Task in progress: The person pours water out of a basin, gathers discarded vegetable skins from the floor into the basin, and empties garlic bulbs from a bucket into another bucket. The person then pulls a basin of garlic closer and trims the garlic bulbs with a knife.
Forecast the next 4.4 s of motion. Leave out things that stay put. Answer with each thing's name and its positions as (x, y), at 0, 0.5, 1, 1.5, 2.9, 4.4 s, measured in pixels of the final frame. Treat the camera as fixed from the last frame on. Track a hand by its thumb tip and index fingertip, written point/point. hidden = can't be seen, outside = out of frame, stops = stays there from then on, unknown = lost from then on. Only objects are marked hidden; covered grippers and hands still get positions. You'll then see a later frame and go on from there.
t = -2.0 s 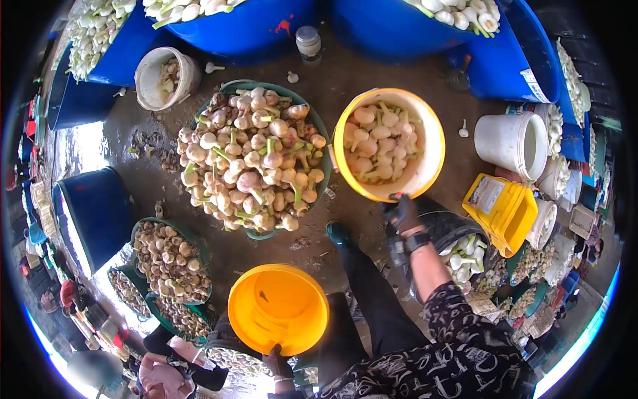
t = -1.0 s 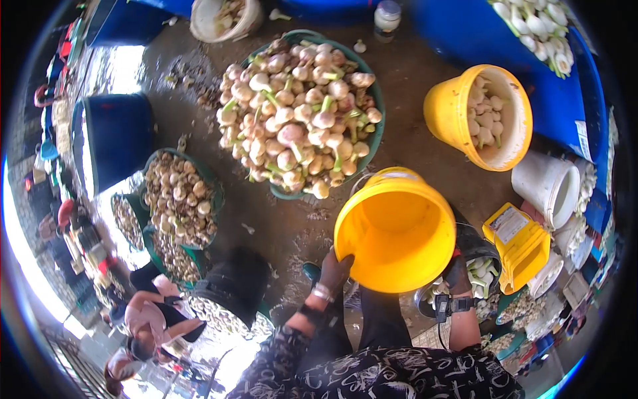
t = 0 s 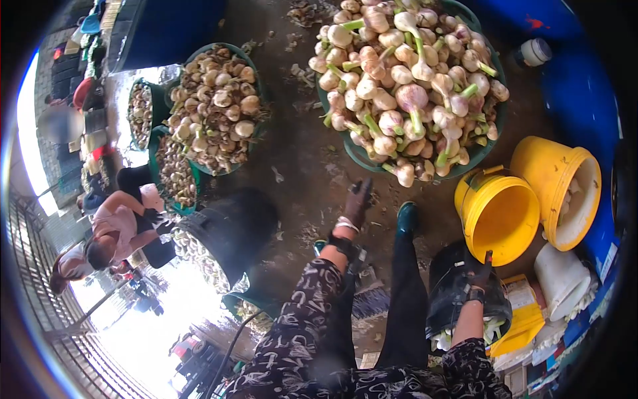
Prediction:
green basin of unpeeled brownish garlic: (216, 108) (216, 108) (216, 108) (216, 108) (242, 136) (309, 166)
left hand: (369, 180)/(369, 179) (347, 150)/(352, 151) (252, 186)/(253, 184) (255, 209)/(260, 206) (256, 190)/(257, 188) (256, 215)/(258, 213)
right hand: (489, 252)/(477, 244) (424, 200)/(411, 204) (293, 176)/(295, 173) (280, 173)/(282, 172) (280, 163)/(283, 159) (360, 235)/(353, 232)

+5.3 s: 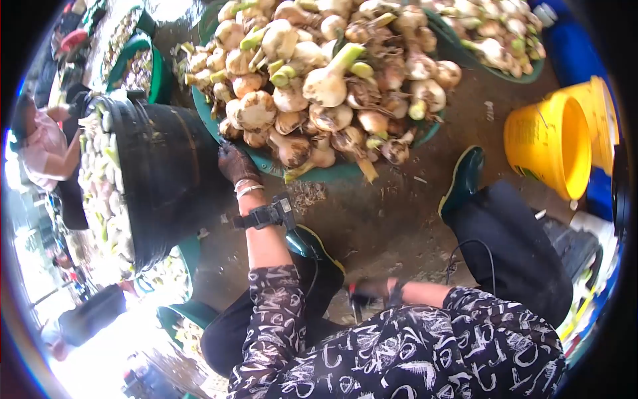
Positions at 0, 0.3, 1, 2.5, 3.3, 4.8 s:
all-yellow round bucket: (548, 144) (548, 144) (548, 144) (564, 151) (521, 148) (521, 148)
green basin of unpeeled brownish garlic: (319, 85) (317, 65) (315, 79) (324, 115) stops
small knife: (356, 304) (345, 202) hidden hidden hidden (310, 395)
left hand: (222, 138)/(231, 140) (222, 135)/(235, 134) (238, 165)/(254, 171) (273, 283)/(271, 280) (338, 233)/(320, 199) (329, 361)/(307, 343)
right hand: (351, 289)/(350, 292) (345, 180)/(337, 177) (361, 177)/(361, 171) (552, 149)/(554, 145) (465, 259)/(461, 244) (322, 342)/(339, 329)

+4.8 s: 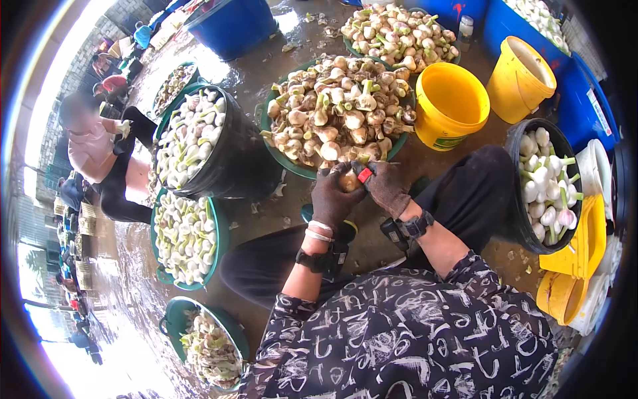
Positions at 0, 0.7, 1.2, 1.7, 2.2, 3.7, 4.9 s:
small knife: (357, 168) (373, 196) (370, 186) (365, 210) hidden (389, 156) (385, 178)
garlic bulb: (348, 181) (358, 198) (359, 200) (355, 190) (395, 172) (447, 76) hidden
garlic bulb: hidden hidden hidden hidden hidden (354, 170) (376, 190)
strip of garlic skin: hidden hidden hidden hidden (327, 217) (380, 209) (380, 209)
left hand: (365, 187)/(348, 166) (365, 213)/(352, 191) (360, 204)/(352, 189) (336, 181)/(339, 173) (322, 213)/(327, 205) (364, 178)/(352, 163) (378, 200)/(363, 178)
right hand: (357, 166)/(366, 175) (371, 196)/(370, 193) (370, 191)/(362, 200) (367, 199)/(364, 168) (404, 162)/(391, 161) (398, 152)/(390, 161) (382, 194)/(375, 192)

